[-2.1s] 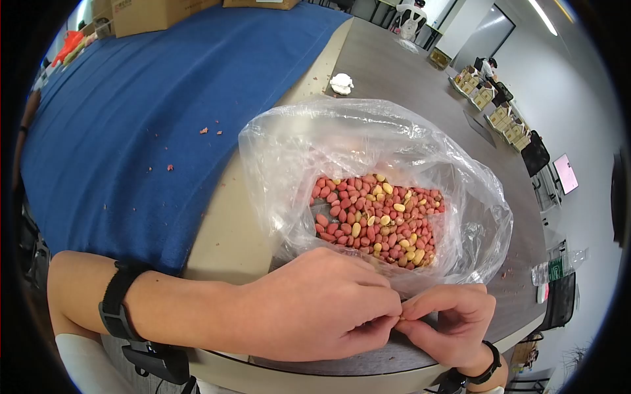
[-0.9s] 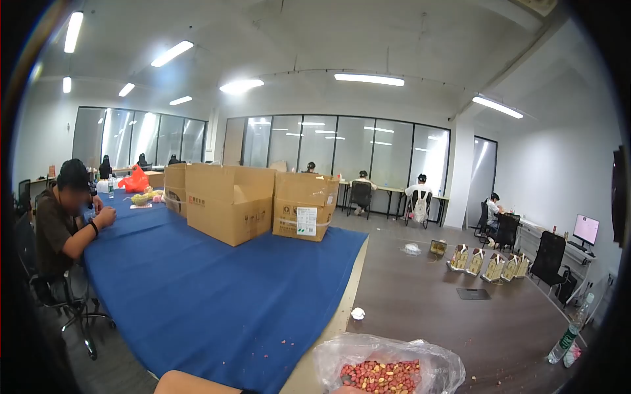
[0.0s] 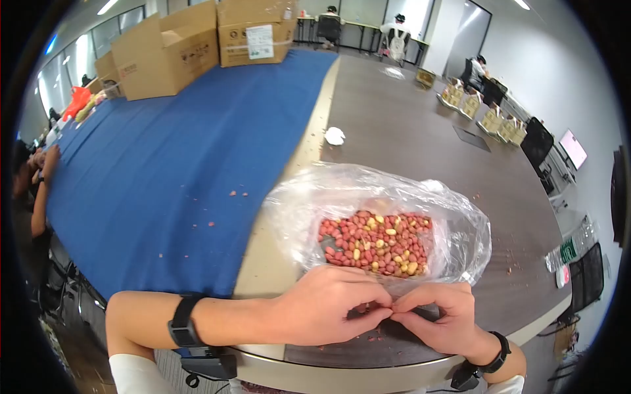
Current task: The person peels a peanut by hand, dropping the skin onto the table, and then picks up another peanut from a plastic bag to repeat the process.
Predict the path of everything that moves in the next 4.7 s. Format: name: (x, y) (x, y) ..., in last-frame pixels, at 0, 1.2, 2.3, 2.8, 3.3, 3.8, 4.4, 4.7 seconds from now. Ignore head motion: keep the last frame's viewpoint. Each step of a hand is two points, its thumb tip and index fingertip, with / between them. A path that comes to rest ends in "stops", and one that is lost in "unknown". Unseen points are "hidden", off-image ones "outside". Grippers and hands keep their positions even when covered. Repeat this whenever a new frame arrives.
left hand: (383, 312)/(383, 303) (383, 309)/(389, 297) (386, 321)/(388, 312) stops

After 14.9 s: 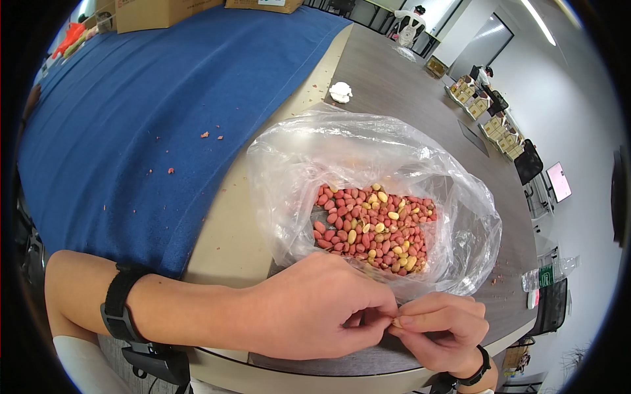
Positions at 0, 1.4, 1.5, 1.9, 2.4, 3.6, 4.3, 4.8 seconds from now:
partly peeled peanut: (396, 322) (395, 321) (396, 320) (397, 320) (394, 321) (413, 313) hidden hidden
left hand: (381, 326)/(384, 316) (379, 323)/(385, 315) (381, 322)/(387, 315) (391, 322)/(395, 311) (384, 326)/(387, 315) (391, 323)/(415, 304) outside outside
right hand: (394, 324)/(403, 321) (397, 320)/(404, 316) (399, 319)/(405, 315) (401, 319)/(407, 315) (399, 320)/(405, 317) (417, 310)/(426, 306) (444, 286)/(450, 282) (438, 287)/(437, 284)

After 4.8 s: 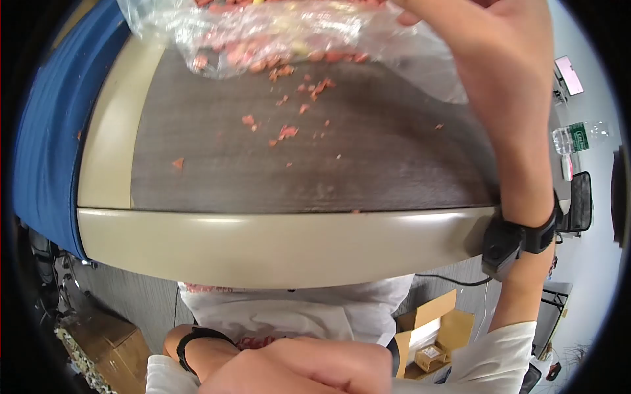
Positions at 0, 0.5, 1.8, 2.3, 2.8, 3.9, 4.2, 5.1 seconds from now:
partly peeled peanut: hidden hidden hidden hidden hidden outside outside (336, 21)

